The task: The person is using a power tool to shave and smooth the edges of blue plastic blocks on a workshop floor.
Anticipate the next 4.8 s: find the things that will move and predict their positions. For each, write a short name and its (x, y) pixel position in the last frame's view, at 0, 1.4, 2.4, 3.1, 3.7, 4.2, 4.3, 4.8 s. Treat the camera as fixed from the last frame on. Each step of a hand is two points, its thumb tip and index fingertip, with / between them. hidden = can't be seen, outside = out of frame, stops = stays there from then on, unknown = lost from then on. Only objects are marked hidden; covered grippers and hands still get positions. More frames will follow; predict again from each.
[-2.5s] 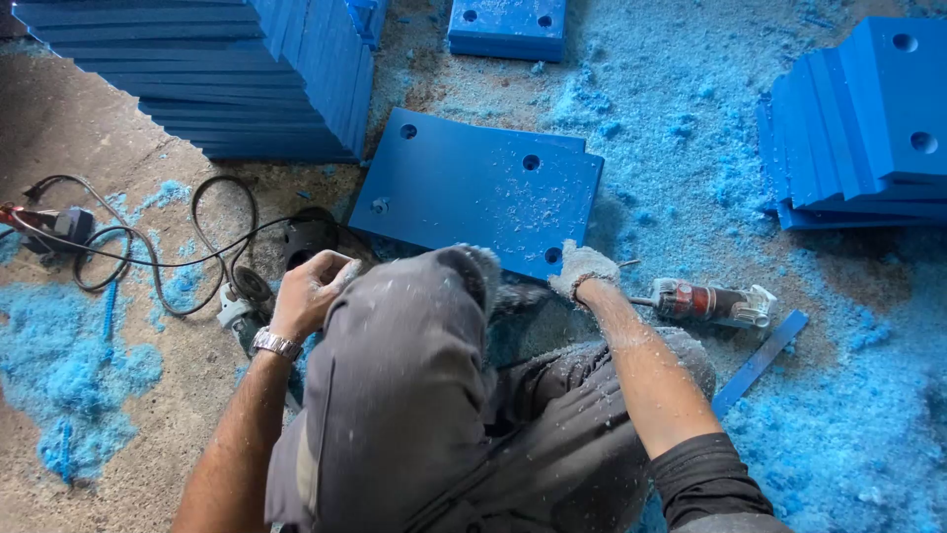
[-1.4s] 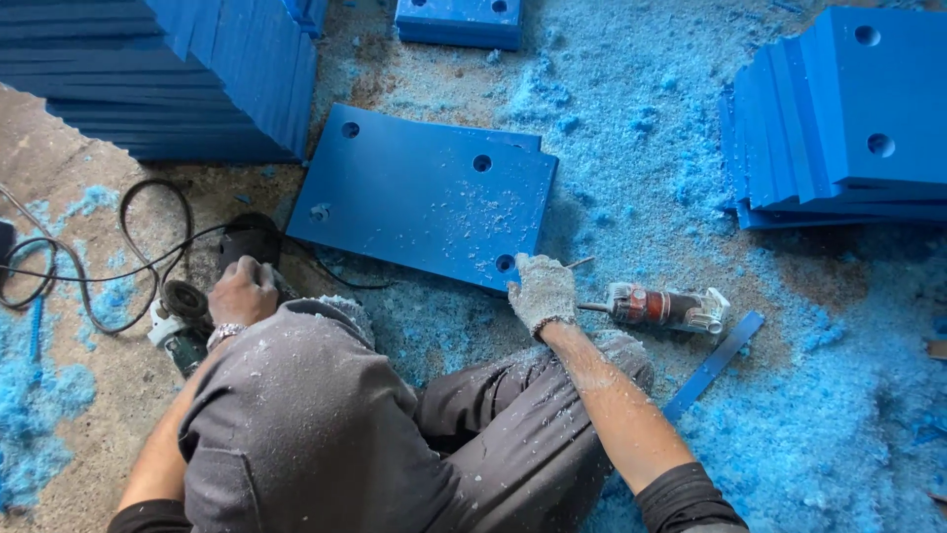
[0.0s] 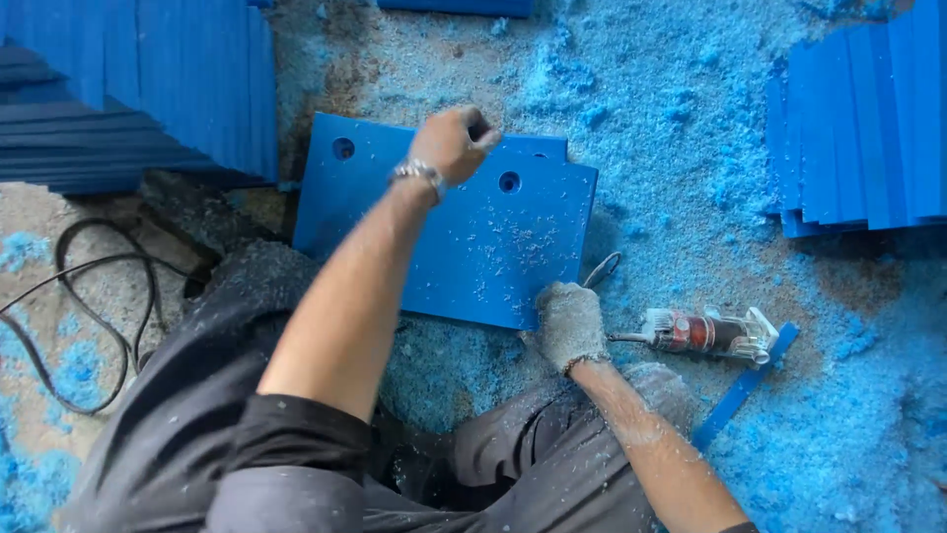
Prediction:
blue plastic plate with four holes: (444, 225) (444, 225) (419, 177) (475, 132) (483, 133) (499, 123) (496, 124) (508, 125)
corded red and grey trim router: (707, 335) (707, 335) (707, 335) (707, 335) (707, 335) (708, 269) (704, 269) (733, 235)
left hand: (497, 139)/(484, 134) (594, 247)/(575, 250) (485, 255)/(480, 267) (451, 211)/(425, 237) (429, 186)/(396, 181) (540, 264)/(546, 225) (543, 271)/(554, 233) (562, 330)/(597, 303)
right hand: (524, 337)/(545, 314) (674, 489)/(676, 487) (541, 151)/(557, 125) (584, 213)/(601, 228) (540, 269)/(566, 268) (688, 277)/(694, 256) (690, 281)/(695, 262) (701, 243)/(723, 248)

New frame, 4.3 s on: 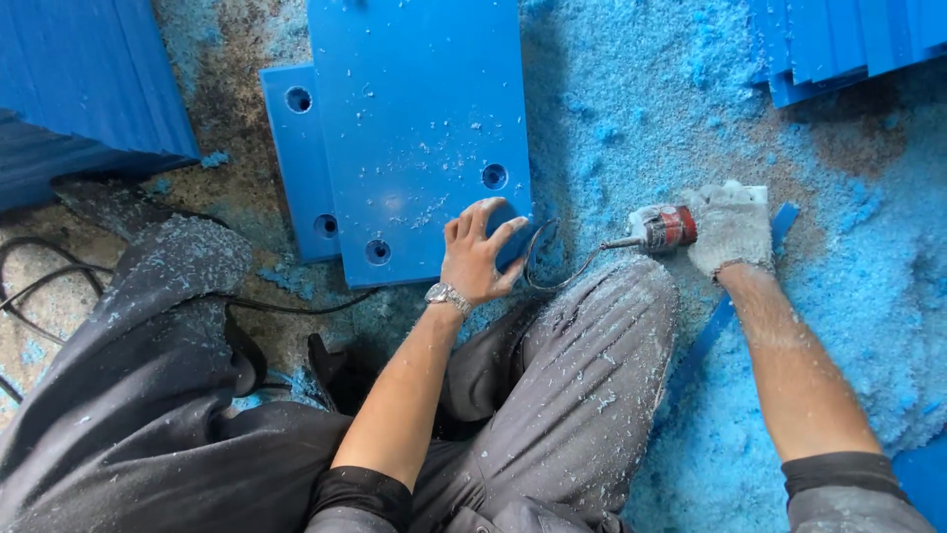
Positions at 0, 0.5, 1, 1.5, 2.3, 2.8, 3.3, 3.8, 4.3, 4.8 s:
corded red and grey trim router: (695, 225) (730, 196) (706, 212) (603, 257) (619, 260) (612, 265) (628, 250) (570, 255) stops
left hand: (517, 260)/(521, 217) (548, 310)/(581, 278) (510, 341)/(568, 337) (386, 315)/(369, 312) (625, 302)/(630, 233) (619, 311)/(639, 244) (558, 303)/(552, 287) (480, 316)/(477, 312) (529, 295)/(526, 238) (528, 293)/(532, 236)
right hand: (680, 231)/(683, 206) (690, 194)/(715, 195) (675, 206)/(692, 202) (576, 247)/(588, 237) (559, 274)/(574, 242) (560, 280)/(576, 251) (582, 250)/(601, 230) (545, 263)/(567, 241) (542, 276)/(558, 254) (570, 315)/(586, 294)

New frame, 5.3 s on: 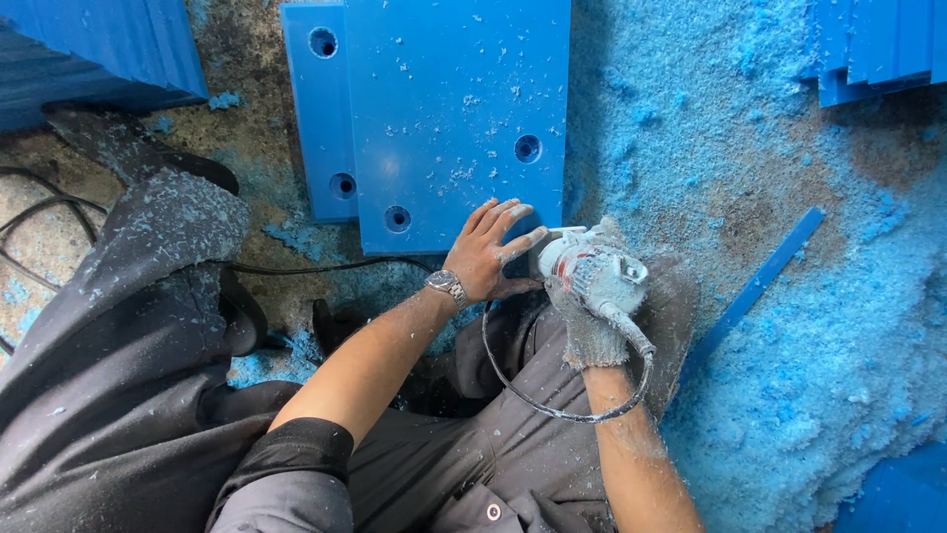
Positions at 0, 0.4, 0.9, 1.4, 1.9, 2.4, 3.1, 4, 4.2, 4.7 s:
corded red and grey trim router: (590, 268) (594, 267) (597, 266) (598, 265) (601, 264) (600, 267) (604, 265) (603, 255) (605, 253) (607, 246)
left hand: (536, 287)/(547, 231) (537, 287)/(547, 231) (538, 289)/(549, 232) (539, 289)/(547, 230) (544, 287)/(550, 229) (549, 291)/(551, 183) (518, 180)/(525, 158) stops
right hand: (589, 353)/(610, 334) (593, 368)/(616, 348) (592, 381)/(616, 359) (589, 377)/(616, 355) (584, 371)/(612, 348) (583, 371)/(614, 346) (590, 367)/(624, 343) (604, 350)/(643, 323) (566, 263)/(609, 230) (555, 248)/(600, 213)

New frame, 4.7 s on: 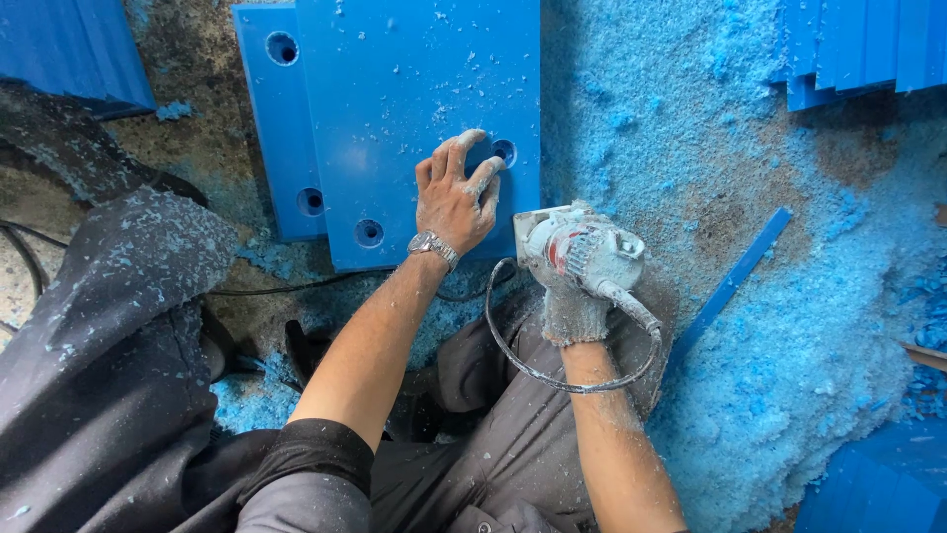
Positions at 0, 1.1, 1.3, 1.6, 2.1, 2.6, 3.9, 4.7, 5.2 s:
corded red and grey trim router: (582, 250) (585, 230) (586, 227) (588, 222) (588, 217) (588, 212) (594, 195) (593, 183) (593, 177)
right hand: (531, 254)/(574, 218) (529, 245)/(578, 202) (536, 247)/(587, 202) (549, 225)/(583, 193) (537, 231)/(585, 188) (538, 227)/(582, 188) (540, 212)/(573, 174) (541, 199)/(570, 168) (544, 196)/(575, 165)

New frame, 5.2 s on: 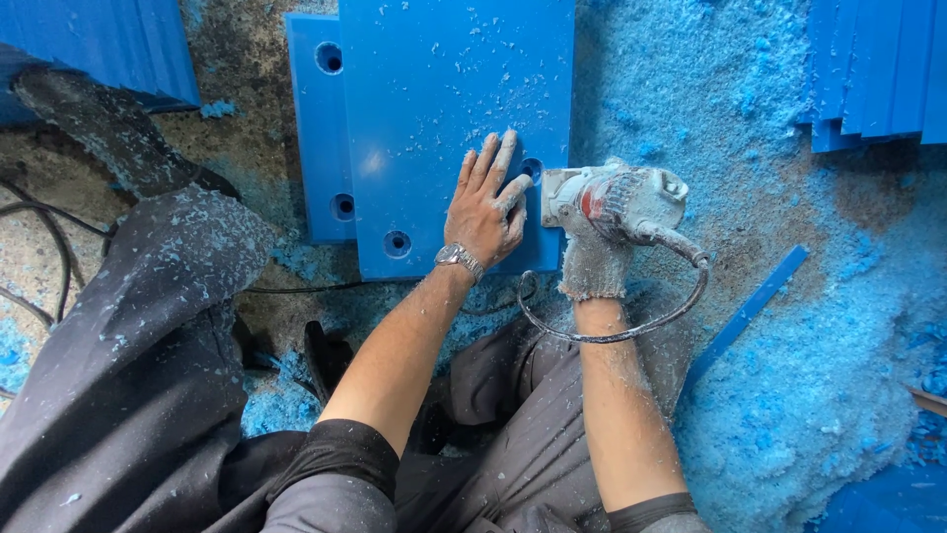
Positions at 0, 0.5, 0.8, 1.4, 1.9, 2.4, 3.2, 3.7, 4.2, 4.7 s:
corded red and grey trim router: (613, 201) (615, 192) (618, 188) (619, 176) (621, 166) (624, 156) (628, 137) (632, 128) (632, 120) (635, 111)
right hand: (564, 216)/(595, 189) (565, 204)/(593, 176) (565, 198)/(598, 168) (567, 192)/(598, 162) (568, 179)/(604, 146) (570, 173)/(611, 140) (573, 157)/(611, 123) (573, 146)/(608, 112) (576, 141)/(618, 105) (580, 132)/(626, 95)

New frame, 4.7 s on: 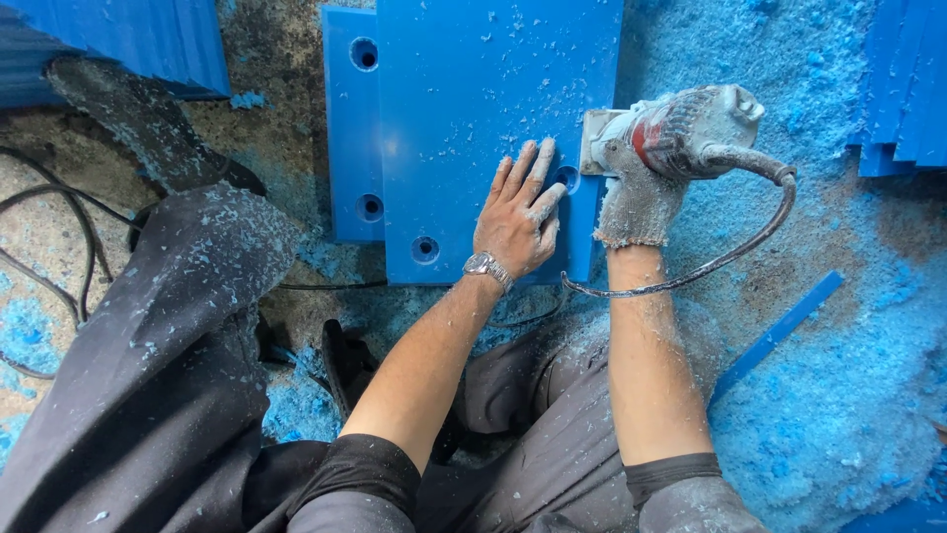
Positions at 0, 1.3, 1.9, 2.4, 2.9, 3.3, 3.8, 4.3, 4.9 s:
blue plastic plate with four holes: (496, 104) (496, 104) (496, 104) (496, 104) (496, 104) (496, 104) (496, 104) (496, 155) (487, 226)
corded red and grey trim router: (669, 135) (677, 107) (681, 94) (687, 84) (693, 73) (696, 61) (701, 53) (667, 132) (620, 256)
left hand: (551, 216)/(562, 192) (553, 214)/(564, 190) (554, 215)/(566, 190) (557, 217)/(568, 191) (558, 221)/(569, 189) (560, 219)/(569, 188) (562, 220)/(570, 191) (551, 275)/(551, 241) (523, 307)/(527, 286)
right hand: (611, 152)/(659, 118) (614, 126)/(661, 88) (618, 113)/(667, 82) (620, 106)/(676, 66) (629, 95)/(681, 59) (629, 88)/(686, 53) (634, 77)/(689, 45) (612, 155)/(649, 128) (572, 274)/(583, 256)

